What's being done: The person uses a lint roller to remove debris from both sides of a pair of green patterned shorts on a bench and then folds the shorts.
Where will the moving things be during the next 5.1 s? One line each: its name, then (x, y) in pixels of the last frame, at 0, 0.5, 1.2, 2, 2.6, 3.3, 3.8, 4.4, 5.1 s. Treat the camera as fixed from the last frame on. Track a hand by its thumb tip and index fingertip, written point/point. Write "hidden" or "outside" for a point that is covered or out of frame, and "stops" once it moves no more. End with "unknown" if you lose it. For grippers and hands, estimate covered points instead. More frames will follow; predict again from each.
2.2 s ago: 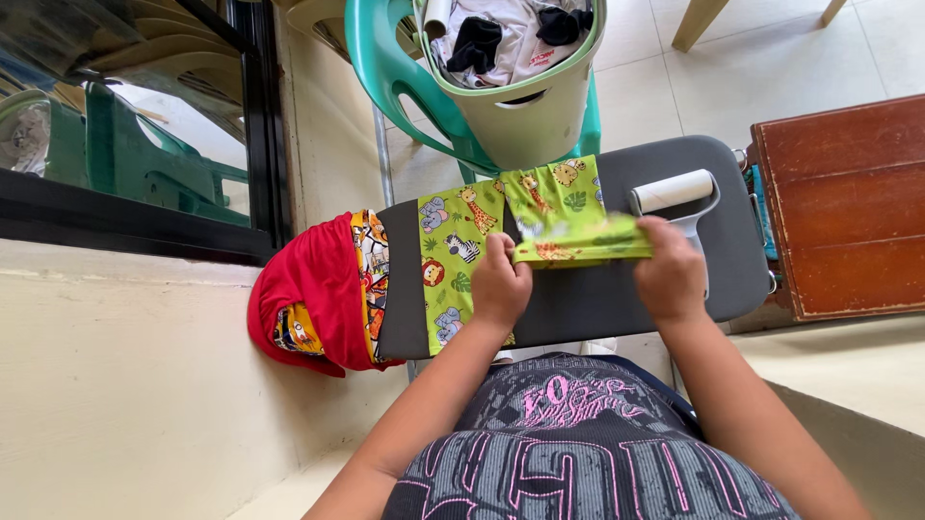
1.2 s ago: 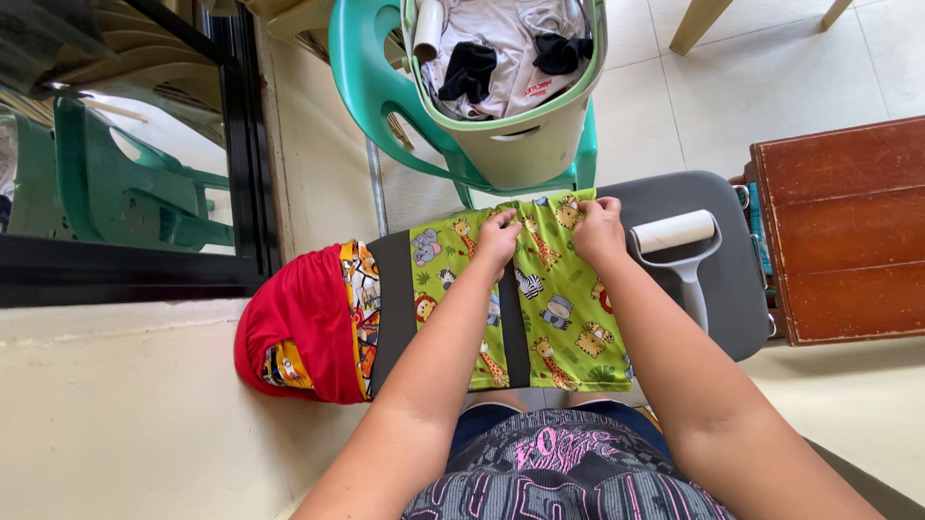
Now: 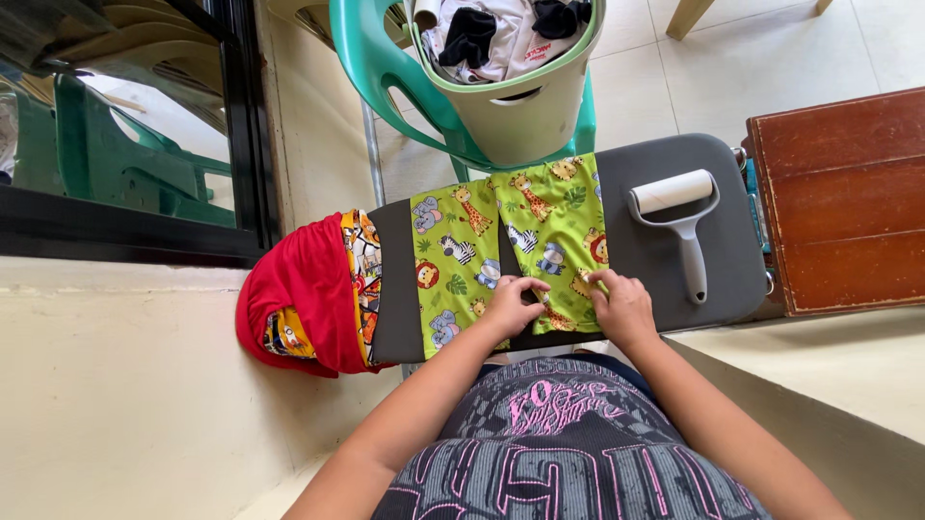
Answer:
green animal-print shorts: (512, 243) (521, 251) (520, 257) (493, 226) (505, 223) (505, 223) (497, 228) (499, 249) (496, 234)
lint roller with gray handle: (679, 214) (679, 214) (635, 178) (586, 350) (573, 265) (532, 223) (570, 247) (594, 403) (600, 347)
left hand: (541, 308)/(542, 286) (552, 300)/(544, 294) (575, 362)/(576, 308) (574, 242)/(571, 199) (514, 236)/(510, 232) (503, 299)/(500, 300) (555, 343)/(572, 296) (563, 246)/(557, 203) (525, 256)/(520, 233)
right hand: (594, 291)/(596, 279) (624, 296)/(620, 281) (636, 232)/(659, 211) (607, 370)/(605, 361) (579, 298)/(590, 274) (538, 254)/(544, 230) (581, 271)/(591, 275) (617, 390)/(618, 391) (610, 366)/(611, 358)

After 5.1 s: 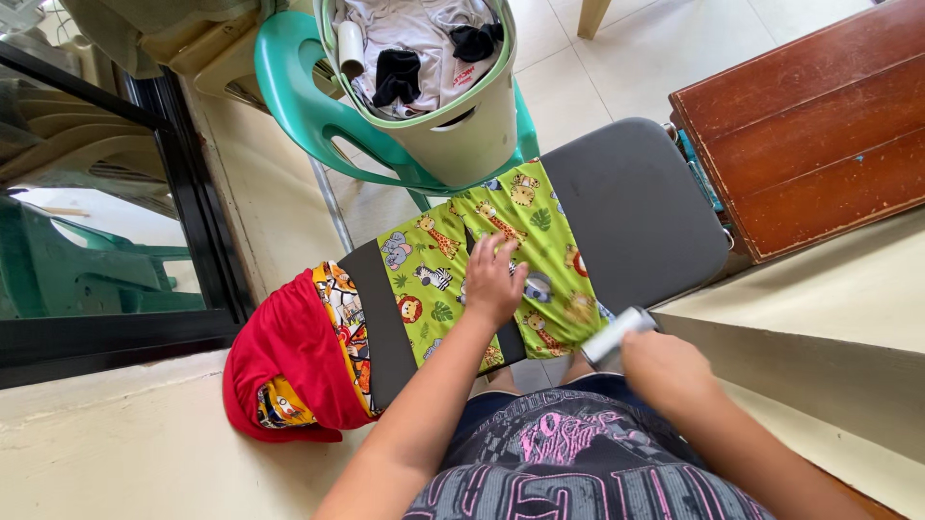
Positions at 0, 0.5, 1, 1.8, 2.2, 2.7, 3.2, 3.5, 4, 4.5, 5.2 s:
green animal-print shorts: (488, 253) (484, 261) (495, 252) (484, 245) (479, 261) (506, 245) (480, 264) (476, 268) (501, 270) (476, 255) (485, 264)
lint roller with gray handle: (620, 338) (514, 200) (528, 299) (444, 267) (449, 313) (369, 257) (503, 363) (487, 238) (576, 363) (516, 194) (516, 156)
left hand: (522, 266)/(511, 244) (563, 350)/(563, 345) (547, 351)/(529, 298) (500, 368)/(495, 313) (433, 363)/(429, 365) (490, 399)/(504, 373) (445, 298)/(437, 282) (504, 378)/(513, 338) (514, 270)/(503, 234) (526, 322)/(524, 315) (591, 394)/(590, 376)
right hand: (639, 357)/(637, 348) (529, 233)/(525, 200) (559, 318)/(568, 307) (465, 301)/(475, 287) (473, 355)/(471, 329) (395, 278)/(408, 256) (520, 384)/(523, 373) (509, 264)/(523, 257) (593, 383)/(601, 371) (523, 228)/(534, 209) (530, 194)/(542, 160)

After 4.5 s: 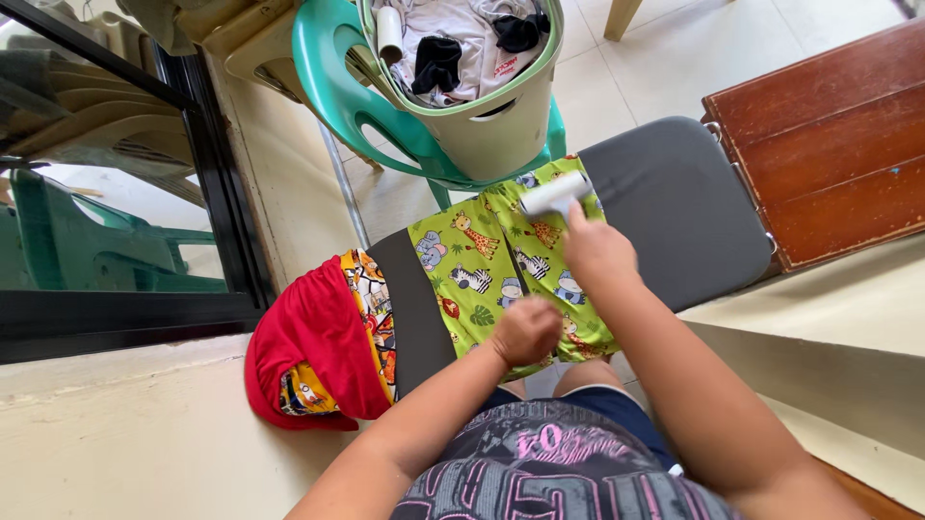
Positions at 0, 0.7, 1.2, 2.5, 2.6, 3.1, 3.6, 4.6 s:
green animal-print shorts: (515, 260) (519, 270) (536, 262) (517, 279) stops
lint roller with gray handle: (559, 199) (559, 163) (664, 352) (463, 289) (502, 337) (435, 232) (569, 402) (546, 175)
left hand: (562, 330)/(559, 323) (625, 407)/(623, 389) (564, 300)/(531, 263) (462, 382)/(461, 386) (431, 340)/(432, 341) (538, 420)/(533, 412) (517, 316)/(502, 281) (598, 378)/(597, 334)
right hand: (565, 234)/(577, 215) (575, 200)/(588, 166) (699, 350)/(700, 340) (484, 341)/(474, 298) (525, 389)/(513, 347) (437, 275)/(446, 251) (585, 404)/(590, 390) (560, 212)/(567, 190)

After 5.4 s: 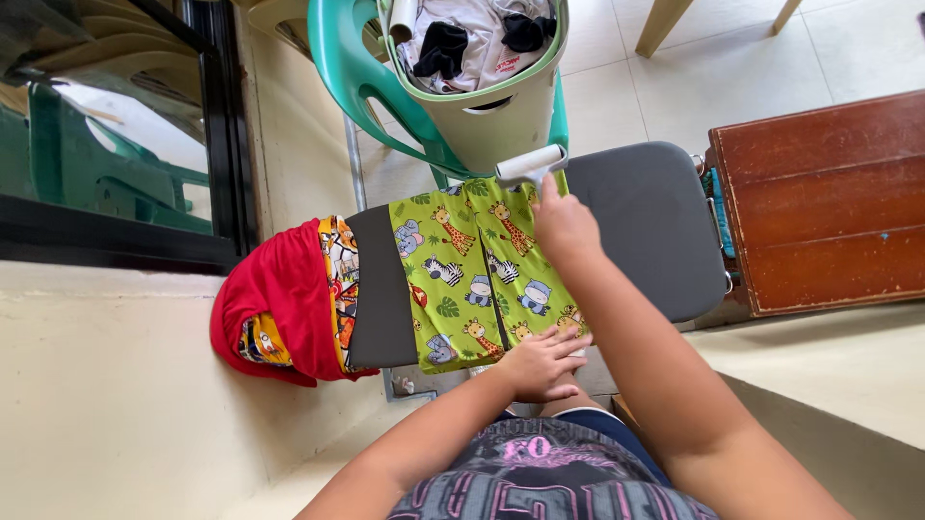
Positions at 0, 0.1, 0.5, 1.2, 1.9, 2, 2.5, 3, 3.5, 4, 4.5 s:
green animal-print shorts: (488, 267) (489, 264) (503, 264) (503, 270) (505, 293) (515, 315) (504, 304) (513, 297) (522, 342) (527, 384) (522, 389)
lint roller with gray handle: (535, 170) (542, 201) (620, 251) (657, 190) stops
left hand: (576, 393)/(582, 361) (556, 369)/(557, 359) (452, 293)/(433, 281) (463, 340)/(451, 315) (466, 475)/(465, 443) (461, 476)/(461, 447) (446, 386)/(425, 387) (430, 303)/(402, 290) (446, 350)/(462, 342) (432, 375)/(439, 369) (438, 415)/(453, 384)
right hand: (535, 205)/(549, 180) (552, 235)/(556, 214) (664, 276)/(671, 262) (574, 314)/(556, 298) (622, 450)/(608, 432) (623, 455)/(617, 435) (596, 347)/(606, 330) (579, 266)/(600, 236) (605, 318)/(582, 304) (611, 356)/(604, 345) (611, 382)/(589, 368)

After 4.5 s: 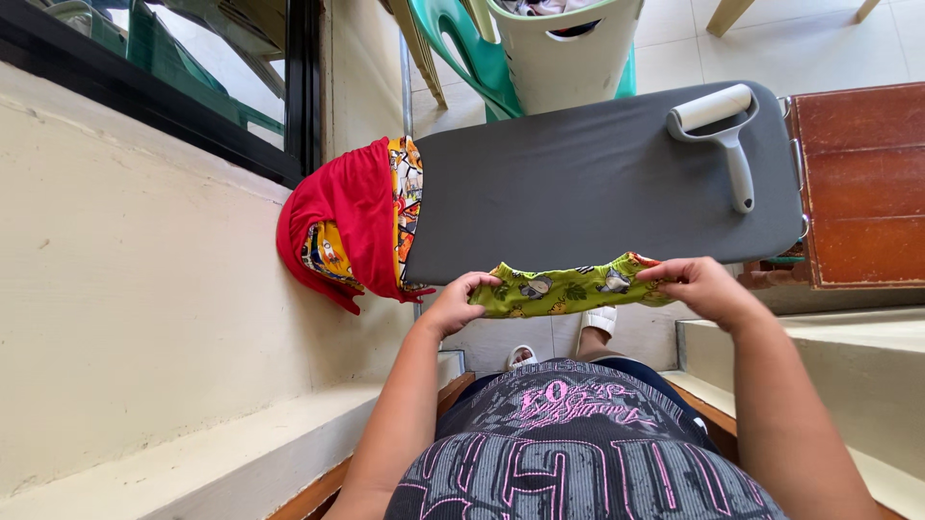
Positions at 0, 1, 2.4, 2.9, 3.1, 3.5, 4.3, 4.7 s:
green animal-print shorts: (568, 289) (567, 202) (571, 191) (573, 171) (573, 177) stops
left hand: (483, 310)/(500, 284) (451, 267)/(445, 270) (499, 181)/(505, 138) (484, 204)/(469, 203) (475, 239)/(464, 244) (458, 231)/(442, 228) (610, 245)/(603, 248) (610, 249)/(591, 238)
right hand: (656, 290)/(636, 276) (554, 279)/(560, 286) (612, 147)/(614, 130) (572, 208)/(582, 224) (548, 254)/(561, 266) (553, 247)/(557, 253) (702, 233)/(711, 229) (708, 175)/(741, 154)

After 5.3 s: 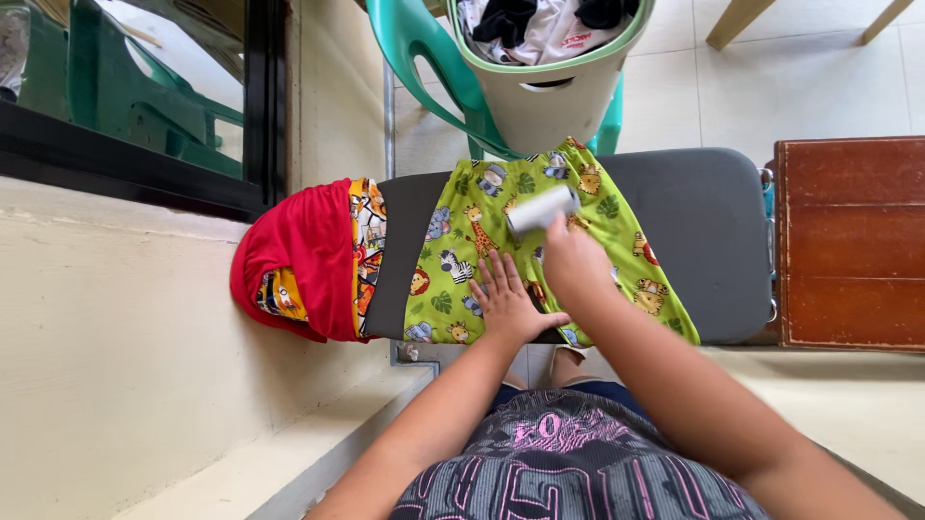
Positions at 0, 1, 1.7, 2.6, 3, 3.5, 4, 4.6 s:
green animal-print shorts: (523, 248) (522, 239) (522, 244) (526, 252) (527, 247) (510, 241) (503, 247) (519, 237)
lint roller with gray handle: (546, 220) (579, 123) (598, 173) (547, 236) (612, 319) (560, 278) (588, 258) (621, 302)
left hand: (568, 318)/(499, 252) (562, 315)/(497, 246) (561, 322)/(499, 245) (529, 300)/(502, 241) (533, 243)/(523, 210) (548, 241)/(559, 214) (543, 221)/(555, 205) (555, 312)/(522, 229)
right hand: (558, 246)/(564, 220) (590, 166)/(608, 148) (608, 208)/(626, 189) (554, 275)/(567, 254) (630, 362)/(641, 333) (578, 321)/(587, 297) (596, 301)/(610, 272) (627, 346)/(646, 313)

